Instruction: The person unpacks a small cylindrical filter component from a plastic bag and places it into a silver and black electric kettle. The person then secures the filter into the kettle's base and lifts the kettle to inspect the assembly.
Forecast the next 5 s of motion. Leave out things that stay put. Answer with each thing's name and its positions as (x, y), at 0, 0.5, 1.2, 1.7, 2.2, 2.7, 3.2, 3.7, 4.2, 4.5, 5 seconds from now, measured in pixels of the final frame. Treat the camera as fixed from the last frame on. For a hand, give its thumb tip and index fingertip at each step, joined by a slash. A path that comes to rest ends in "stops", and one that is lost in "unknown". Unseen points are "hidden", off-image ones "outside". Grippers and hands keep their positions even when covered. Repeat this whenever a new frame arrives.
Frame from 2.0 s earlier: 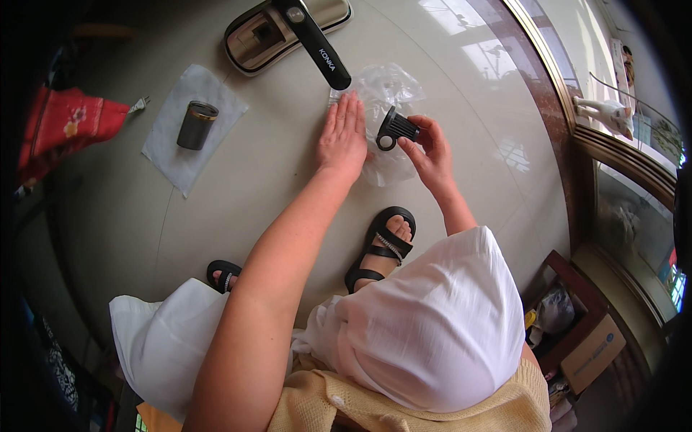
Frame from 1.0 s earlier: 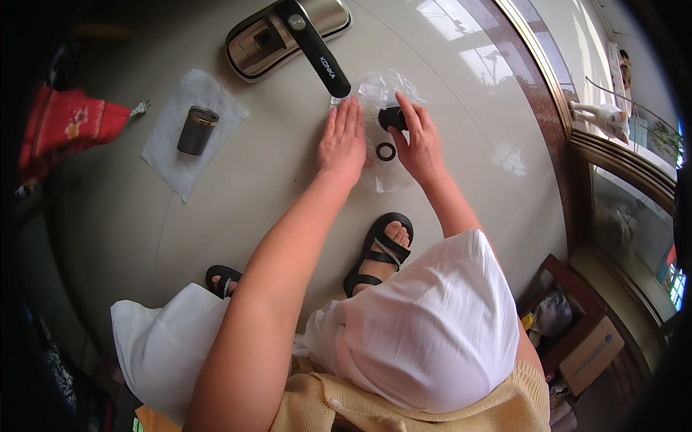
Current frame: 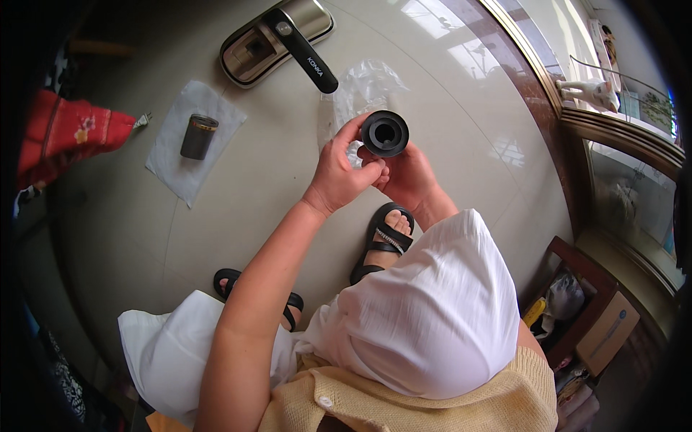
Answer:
black pleated cylindrical filter: (385, 134) (362, 125) (367, 128) (373, 123) (386, 116) (386, 123) (331, 207) stops
small black rubber ring: (380, 142) (380, 142) (380, 142) (380, 142) (380, 142) (380, 142) (380, 142) (385, 130) (375, 117) stops
left hand: (377, 156)/(378, 119) (373, 141)/(365, 117) (348, 125)/(362, 122) (355, 129)/(367, 126) (346, 137)/(347, 117) (354, 140)/(348, 111) (349, 152)/(344, 131) (347, 197)/(348, 175) (364, 104)/(365, 105) (371, 119)/(373, 118) (364, 121)/(363, 115)
right hand: (391, 131)/(370, 137) (405, 132)/(392, 121) (371, 147)/(383, 124) (385, 134)/(388, 119) (403, 127)/(392, 115) (396, 123)/(392, 119) (390, 136)/(386, 128) (386, 124)/(389, 115) (382, 112)/(380, 111) (381, 121)/(386, 121) (383, 119)/(382, 120)

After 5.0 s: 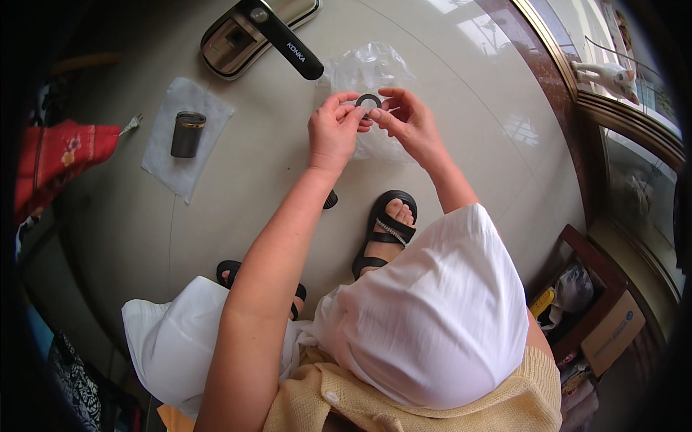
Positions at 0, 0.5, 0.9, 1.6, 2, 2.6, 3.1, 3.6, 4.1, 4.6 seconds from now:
black pleated cylindrical filter: (330, 199) (330, 199) (320, 188) (311, 136) (302, 133) (299, 133) (297, 141) stops
small black rubber ring: (369, 106) (360, 103) (273, 124) (279, 148) (281, 151) (276, 143) (292, 169) (294, 173) (291, 169) (289, 166)
left hand: (359, 106)/(359, 98) (362, 105)/(358, 109) (276, 118)/(282, 111) (282, 131)/(294, 117) (318, 144)/(306, 111) (305, 124)/(302, 125) (299, 118)/(302, 128) (318, 132)/(310, 126) (313, 121)/(307, 133) (289, 110)/(293, 147)
right hand: (379, 104)/(379, 103) (373, 100)/(374, 97) (327, 197)/(332, 179) (335, 130)/(336, 128) (325, 139)/(324, 127) (323, 142)/(321, 140) (331, 124)/(321, 145) (337, 119)/(326, 143) (334, 124)/(323, 148) (322, 133)/(316, 151)

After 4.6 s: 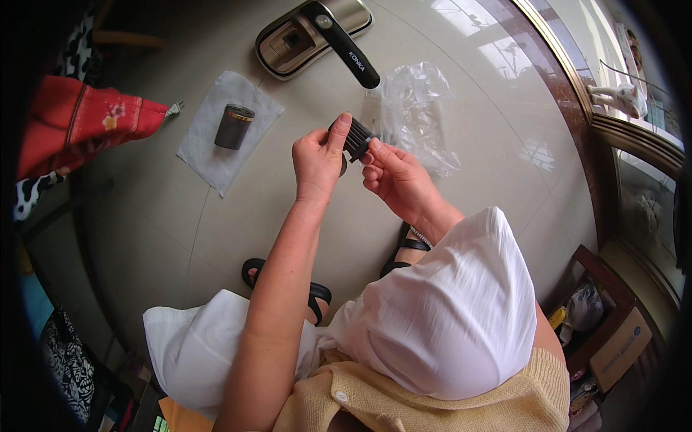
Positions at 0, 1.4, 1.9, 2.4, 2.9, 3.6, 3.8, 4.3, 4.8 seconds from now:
black pleated cylindrical filter: (355, 138) (363, 133) (365, 133) (365, 127) (333, 118) (306, 110) (309, 110) (343, 105) (339, 109)
small black rubber ring: (342, 165) (345, 165) (325, 153) (301, 132) (279, 140) (245, 93) (262, 86) (305, 85) (335, 110)
left hand: (346, 114)/(343, 149) (345, 114)/(345, 144) (319, 113)/(335, 133) (300, 121)/(309, 119) (282, 135)/(286, 115) (249, 99)/(241, 86) (254, 94)/(254, 81) (297, 85)/(292, 82) (326, 113)/(317, 114)
right hand: (377, 138)/(368, 153) (389, 128)/(383, 150) (392, 129)/(383, 146) (396, 116)/(380, 138) (350, 128)/(347, 129) (329, 124)/(332, 110) (323, 131)/(323, 113) (344, 131)/(351, 89) (343, 137)/(346, 81)

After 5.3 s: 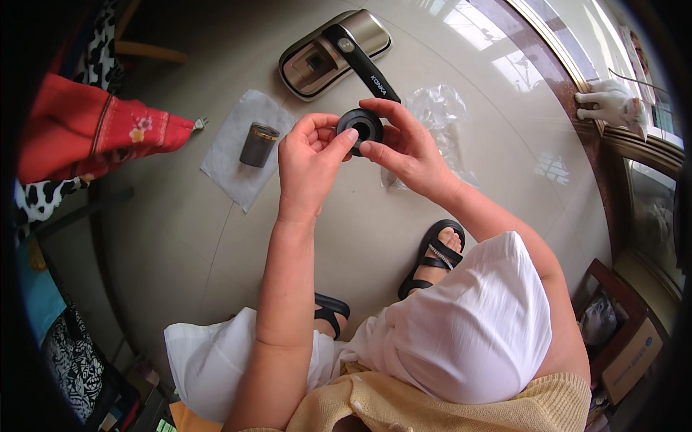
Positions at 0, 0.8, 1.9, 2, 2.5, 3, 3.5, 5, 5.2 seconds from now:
black pleated cylindrical filter: (360, 131) (336, 135) (341, 132) (342, 130) (348, 127) (346, 133) (337, 130) (358, 131) (356, 131)
small black rubber ring: (360, 131) (336, 135) (346, 131) (348, 128) (358, 123) (348, 133) (337, 129) (359, 131) (356, 131)
dark translucent cup with gold rim: (258, 145) (258, 145) (265, 137) (269, 138) (319, 131) (340, 134) (335, 133) (355, 134) (353, 133)
left hand: (351, 131)/(341, 121) (322, 132)/(323, 127) (286, 144)/(251, 125) (291, 144)/(256, 123) (344, 144)/(305, 111) (367, 145)/(321, 112) (367, 144)/(317, 108) (366, 146)/(344, 103) (359, 147)/(340, 105)
right hand: (365, 146)/(364, 108) (344, 149)/(340, 112) (349, 160)/(344, 103) (349, 159)/(344, 99) (358, 159)/(360, 90) (349, 166)/(353, 104) (358, 130)/(356, 95) (369, 114)/(354, 105) (362, 128)/(354, 103)

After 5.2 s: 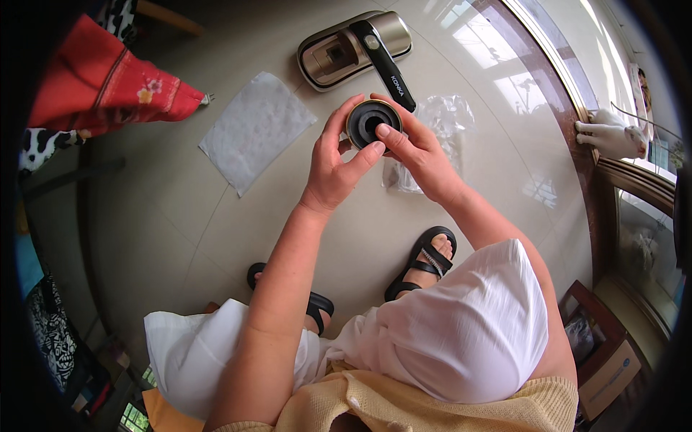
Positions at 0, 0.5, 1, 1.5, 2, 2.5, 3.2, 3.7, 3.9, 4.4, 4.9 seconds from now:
black pleated cylindrical filter: (374, 125) (373, 126) (347, 124) (313, 109) (293, 110) (277, 95) hidden hidden hidden hidden hidden
small black rubber ring: (374, 125) (375, 126) (341, 115) (312, 107) (294, 107) (274, 90) hidden hidden hidden hidden hidden
dark translucent cup with gold rim: (372, 127) (367, 132) (344, 133) (314, 121) (290, 123) (292, 120) (337, 109) stops
silver and black KONKA appliance body: (355, 50) (355, 50) (355, 50) (354, 48) (360, 51) (392, 67) (376, 81) (373, 81) (373, 82) (371, 83) (376, 89)
left hand: (377, 141)/(361, 98) (386, 148)/(360, 103) (366, 142)/(337, 105) (336, 134)/(305, 102) (314, 143)/(281, 100) (297, 144)/(303, 92) (343, 130)/(319, 85) (350, 128)/(322, 81) (347, 126)/(322, 80) (349, 128)/(321, 80) (343, 138)/(315, 95)
right hand: (383, 123)/(375, 99) (359, 142)/(379, 91) (347, 169)/(344, 121) (383, 89)/(391, 86) (409, 110)/(414, 104) (431, 145)/(437, 134) (419, 157)/(430, 152) (417, 155)/(426, 150) (414, 156)/(421, 144) (414, 158)/(424, 152) (421, 157)/(430, 152)

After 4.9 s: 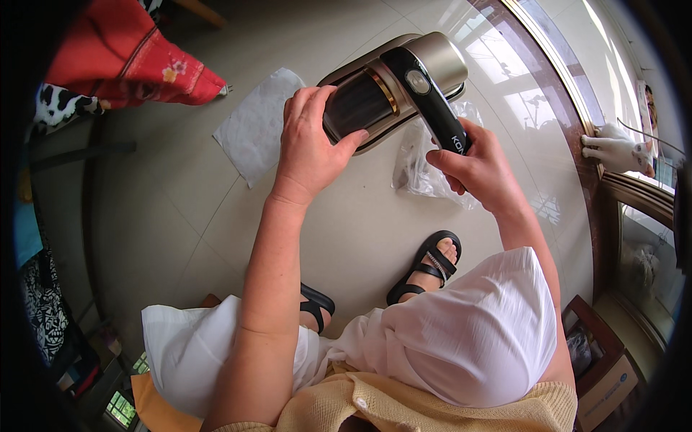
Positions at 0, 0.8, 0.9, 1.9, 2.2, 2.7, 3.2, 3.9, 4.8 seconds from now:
left hand: (359, 134)/(334, 90) (364, 134)/(343, 94) (363, 134)/(344, 94) (362, 135)/(344, 90) (359, 136)/(347, 91) (362, 138)/(349, 91) (363, 126)/(352, 77) (363, 129)/(355, 80) (364, 133)/(346, 84)

